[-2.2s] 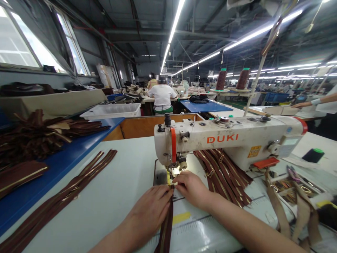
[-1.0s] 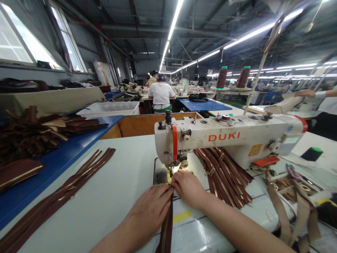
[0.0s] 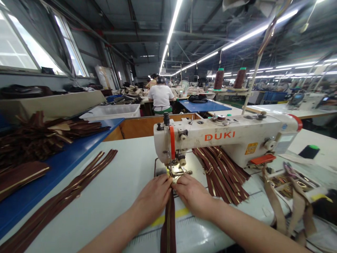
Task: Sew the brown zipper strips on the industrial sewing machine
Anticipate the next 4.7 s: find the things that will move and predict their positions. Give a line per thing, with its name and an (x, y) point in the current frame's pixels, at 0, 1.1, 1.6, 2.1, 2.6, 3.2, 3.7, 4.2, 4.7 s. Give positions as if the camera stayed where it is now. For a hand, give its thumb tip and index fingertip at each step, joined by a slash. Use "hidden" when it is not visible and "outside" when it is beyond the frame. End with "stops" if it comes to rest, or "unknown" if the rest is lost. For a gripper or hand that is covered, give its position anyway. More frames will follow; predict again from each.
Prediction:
brown zipper strip with gold teeth: (170, 223) (171, 218) (172, 216) (172, 215) (172, 219) (172, 220) (174, 221) (176, 222) (178, 219)
left hand: (169, 188)/(175, 185) (168, 185)/(174, 185) (169, 183)/(174, 183) (168, 184)/(173, 185) (168, 182)/(173, 184) (169, 184)/(174, 183) (169, 183)/(174, 182) outside/(188, 237) (178, 234)/(187, 221)
right hand: (175, 190)/(172, 190) (176, 191)/(174, 190) (176, 188)/(173, 187) (176, 188)/(174, 188) (176, 187)/(174, 187) (176, 187)/(174, 187) (176, 185)/(172, 185) (186, 213)/(180, 220) (184, 213)/(180, 221)

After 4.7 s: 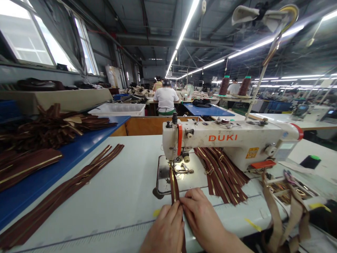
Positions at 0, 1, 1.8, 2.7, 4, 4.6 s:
brown zipper strip with gold teeth: (179, 211) (179, 215) (179, 221) (180, 221) (175, 203) (172, 204)
left hand: (179, 223)/(187, 214) (178, 227)/(189, 224) (174, 205)/(182, 205) (174, 205)/(182, 201) (172, 186)/(177, 179) (172, 185)/(177, 180)
right hand: (184, 206)/(180, 214) (181, 214)/(179, 213) (184, 211)/(180, 209) (185, 212)/(181, 208) (179, 182)/(178, 182) (180, 180)/(178, 179)

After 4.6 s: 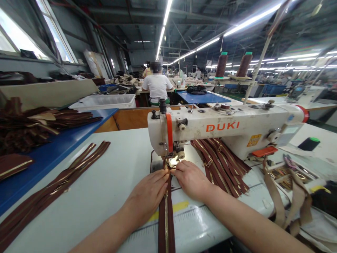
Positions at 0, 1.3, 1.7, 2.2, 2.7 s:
brown zipper strip with gold teeth: (166, 209) (36, 252) (7, 181) (37, 197) (49, 178)
left hand: (166, 186)/(172, 178) (53, 243)/(69, 240) (53, 177)/(51, 171) (63, 188)/(62, 178) (107, 192)/(110, 179)
right hand: (175, 177)/(173, 176) (153, 207)/(146, 194) (156, 202)/(147, 201) (154, 201)/(149, 203) (213, 167)/(206, 161)

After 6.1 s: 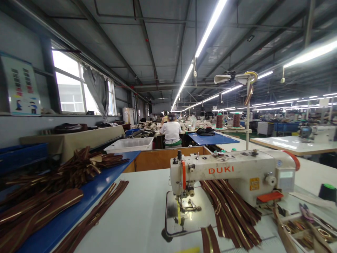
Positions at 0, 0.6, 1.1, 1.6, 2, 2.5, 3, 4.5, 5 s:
brown zipper strip with gold teeth: hidden (158, 230) (170, 241) (175, 228) (177, 224) (178, 225) (177, 226) (180, 222) (180, 223)

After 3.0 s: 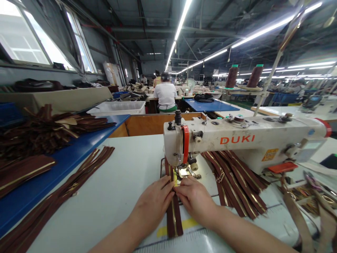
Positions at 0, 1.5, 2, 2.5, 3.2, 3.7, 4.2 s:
brown zipper strip with gold teeth: (172, 197) (175, 191) (174, 193) (175, 193) (178, 192) stops
left hand: (171, 191)/(175, 184) (174, 188)/(178, 180) (175, 188)/(178, 180) (175, 188)/(179, 181) (179, 191)/(182, 182) stops

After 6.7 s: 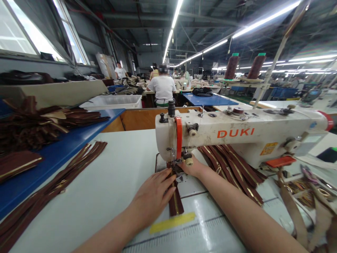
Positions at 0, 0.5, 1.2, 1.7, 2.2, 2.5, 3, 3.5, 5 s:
brown zipper strip with gold teeth: (174, 186) (173, 186) (174, 193) (174, 190) (174, 189) (174, 190) (174, 189) (174, 189) (173, 182)
left hand: (173, 186)/(177, 177) (175, 207)/(178, 191) (172, 227)/(181, 217) (170, 229)/(183, 219) (169, 227)/(183, 214) (173, 228)/(188, 220) (171, 229)/(185, 220) (171, 229)/(186, 218) (172, 209)/(180, 199)

